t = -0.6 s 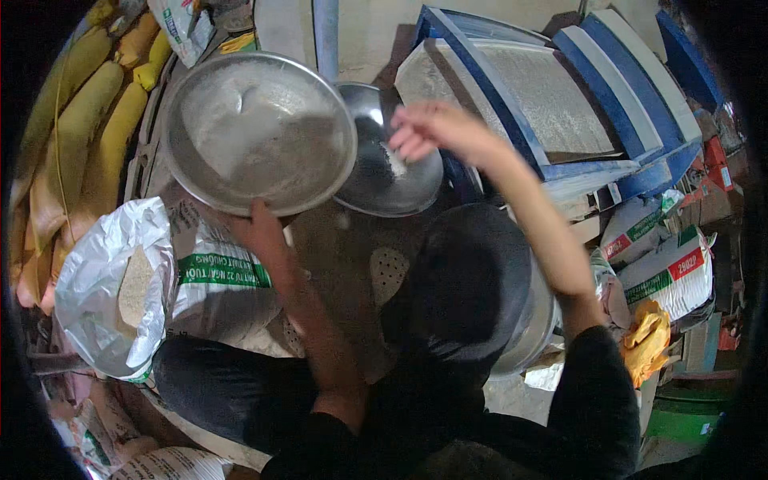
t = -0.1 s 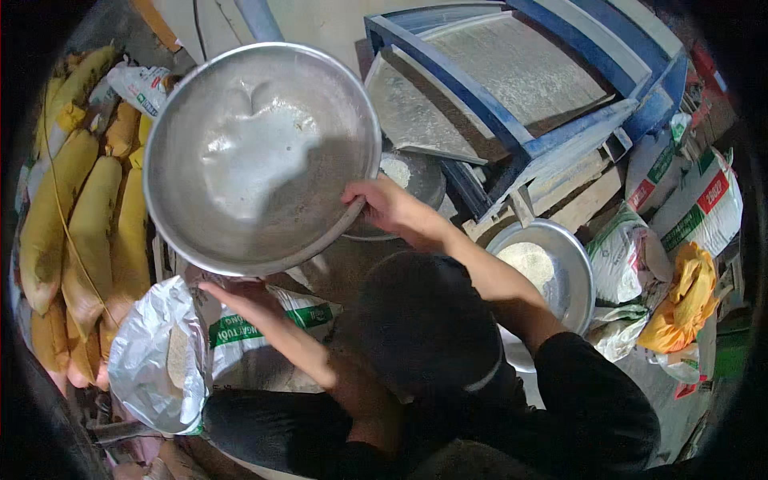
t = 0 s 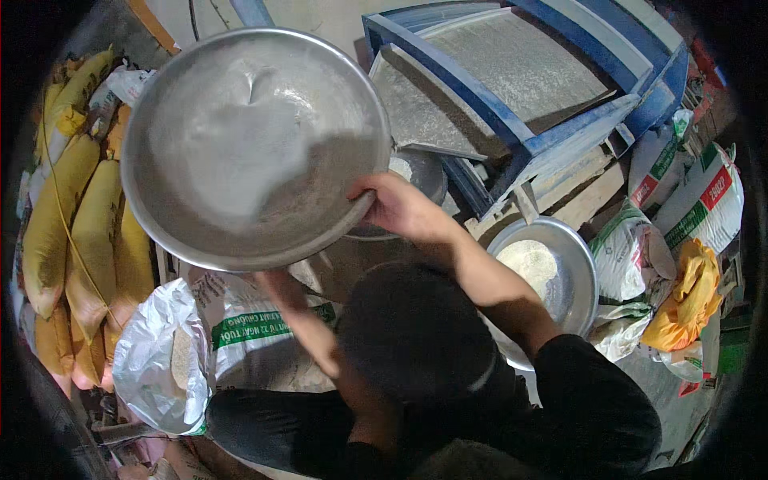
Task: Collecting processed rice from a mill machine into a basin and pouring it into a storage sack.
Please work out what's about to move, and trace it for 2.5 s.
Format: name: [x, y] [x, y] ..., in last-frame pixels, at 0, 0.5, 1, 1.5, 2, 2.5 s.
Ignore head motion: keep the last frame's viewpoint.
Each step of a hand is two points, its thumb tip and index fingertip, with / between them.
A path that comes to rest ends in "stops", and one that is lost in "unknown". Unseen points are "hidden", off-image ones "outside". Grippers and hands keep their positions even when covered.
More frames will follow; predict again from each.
dented dusty aluminum basin: [256, 149] [344, 242] [403, 267] [402, 246] [386, 184] [370, 163]
shiny steel basin with a little rice: [396, 188] [369, 154] [310, 161] [292, 131] [246, 143] [223, 136]
left hand: [228, 254]/[225, 252] [272, 214]/[279, 208] [268, 203]/[274, 204] [234, 157]/[237, 159] [182, 181]/[181, 171] [143, 170]/[145, 160]
right hand: [354, 188]/[346, 185] [464, 327]/[448, 301] [475, 315]/[472, 314] [451, 295]/[450, 290] [409, 229]/[403, 227] [379, 202]/[375, 204]

